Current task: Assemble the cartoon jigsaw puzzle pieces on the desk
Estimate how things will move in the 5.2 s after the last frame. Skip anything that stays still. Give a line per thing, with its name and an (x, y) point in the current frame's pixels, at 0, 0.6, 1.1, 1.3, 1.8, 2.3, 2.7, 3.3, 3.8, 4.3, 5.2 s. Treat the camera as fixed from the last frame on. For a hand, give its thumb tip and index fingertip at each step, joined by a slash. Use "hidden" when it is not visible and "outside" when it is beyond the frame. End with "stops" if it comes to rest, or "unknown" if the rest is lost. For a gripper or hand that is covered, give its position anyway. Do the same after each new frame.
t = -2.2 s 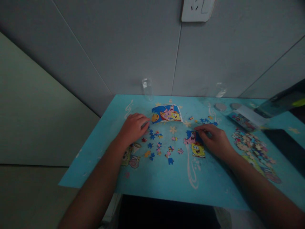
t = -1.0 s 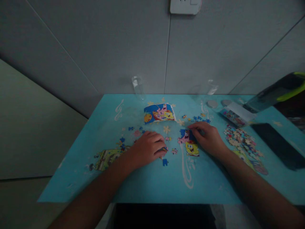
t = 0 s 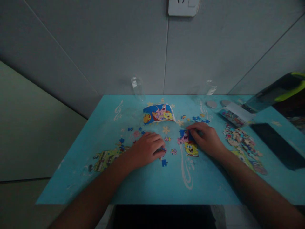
left hand: (165, 155)/(163, 149) (162, 144)/(162, 143) (153, 133)/(154, 133) (147, 127)/(148, 126) (128, 114)/(128, 114) (121, 113)/(122, 113) (143, 123)/(144, 122) (163, 145)/(163, 145) (136, 123)/(138, 122) (134, 125)/(135, 125) (125, 125)/(128, 125)

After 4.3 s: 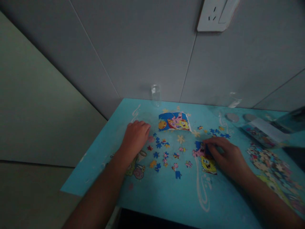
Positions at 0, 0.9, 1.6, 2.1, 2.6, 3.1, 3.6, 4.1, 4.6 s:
small blue puzzle piece: (145, 133) (145, 133) (147, 133) (148, 134) (163, 135) (193, 139) (194, 144) (194, 147) (194, 147)
left hand: (149, 130)/(150, 130) (141, 128)/(143, 129) (146, 135)/(148, 135) (147, 135)/(148, 135) (162, 136)/(162, 136) (192, 139)/(190, 140) (194, 142)/(193, 143) (193, 146)/(193, 147) (195, 146)/(195, 147)

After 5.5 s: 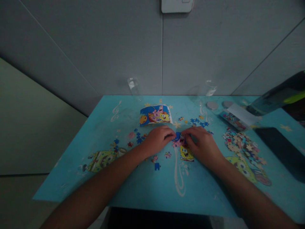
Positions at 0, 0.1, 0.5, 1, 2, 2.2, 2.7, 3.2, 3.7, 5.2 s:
small blue puzzle piece: (174, 139) (174, 139) (174, 139) (174, 139) (169, 130) (147, 122) (130, 123) (129, 124) (128, 124) (133, 128)
left hand: (176, 137)/(176, 138) (176, 138)/(176, 138) (175, 137)/(176, 138) (175, 138)/(176, 138) (167, 129)/(168, 129) (145, 122)/(147, 121) (128, 122)/(131, 121) (128, 124)/(131, 123) (127, 123)/(131, 122) (130, 127)/(134, 126)
right hand: (187, 136)/(181, 135) (187, 136)/(181, 135) (187, 136)/(181, 135) (187, 136)/(181, 135) (187, 135)/(182, 135) (187, 136)/(182, 136) (188, 136)/(184, 134) (190, 134)/(187, 132) stops

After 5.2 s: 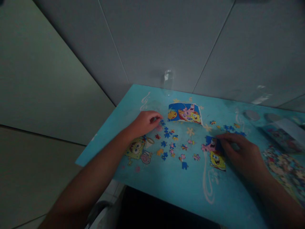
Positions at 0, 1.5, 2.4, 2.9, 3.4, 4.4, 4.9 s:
small blue puzzle piece: (162, 122) (164, 123) (183, 141) (182, 132) stops
small blue puzzle piece: (165, 156) hidden (186, 143) (196, 133) (192, 133) (185, 133) (186, 134)
left hand: (160, 120)/(163, 120) (163, 121)/(166, 121) (183, 141)/(187, 142) (180, 141)/(185, 135) (178, 138)/(184, 137) (177, 141)/(185, 136) (178, 141)/(185, 136)
right hand: (223, 141)/(218, 138) (183, 134)/(175, 133) (190, 147)/(183, 142) (202, 134)/(197, 131) (200, 133)/(196, 130) (189, 138)/(184, 132) (189, 139)/(184, 134)

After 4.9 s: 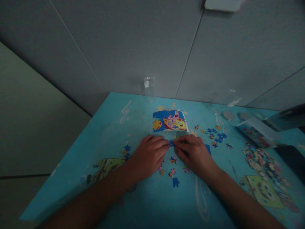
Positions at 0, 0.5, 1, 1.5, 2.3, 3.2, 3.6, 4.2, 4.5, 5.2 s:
small blue puzzle piece: (171, 143) hidden hidden hidden hidden (167, 146) (167, 143) (169, 146) (169, 152) (165, 146)
small blue puzzle piece: (151, 160) (151, 160) (151, 160) (151, 160) (152, 159) (170, 147) (182, 140) (179, 145) (175, 153) (176, 157)
left hand: (166, 154)/(173, 147) (143, 130)/(150, 125) (151, 164)/(157, 154) (149, 154)/(153, 147) (154, 145)/(157, 142) (169, 152)/(173, 142) (167, 147)/(169, 141) (167, 148)/(170, 144) (168, 150)/(173, 150) (167, 147)/(172, 145)
right hand: (177, 148)/(172, 144) (178, 148)/(172, 143) (186, 142)/(182, 138) (184, 143)/(180, 141) (154, 164)/(153, 162) (172, 147)/(168, 146) (185, 142)/(183, 140) (183, 147)/(179, 144) (179, 152)/(175, 149) (179, 153)/(177, 153)

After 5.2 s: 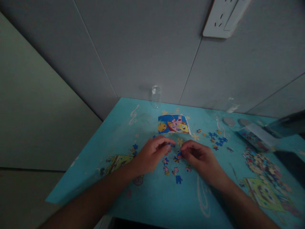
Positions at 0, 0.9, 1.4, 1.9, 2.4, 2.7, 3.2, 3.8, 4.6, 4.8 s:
small blue puzzle piece: (170, 145) (173, 153) (174, 153) (174, 152) (174, 153) (175, 154) (176, 154) (175, 154) hidden hidden
small blue puzzle piece: (179, 155) (180, 153) (178, 155) (177, 156) (178, 157) (178, 156) (179, 156) (178, 156) (180, 142) (180, 142)
left hand: (171, 146)/(176, 145) (175, 156)/(176, 146) (175, 155)/(177, 151) (174, 155)/(176, 149) (175, 155)/(177, 153) (175, 156)/(177, 153) (176, 156)/(177, 154) (176, 157)/(178, 154) (168, 146)/(170, 147) (168, 148)/(171, 149)
right hand: (181, 152)/(180, 152) (181, 152)/(178, 141) (180, 153)/(177, 144) (180, 155)/(176, 146) (181, 154)/(178, 144) (180, 154)/(177, 144) (180, 155)/(177, 145) (178, 155)/(176, 148) (184, 142)/(181, 140) (185, 143)/(180, 141)

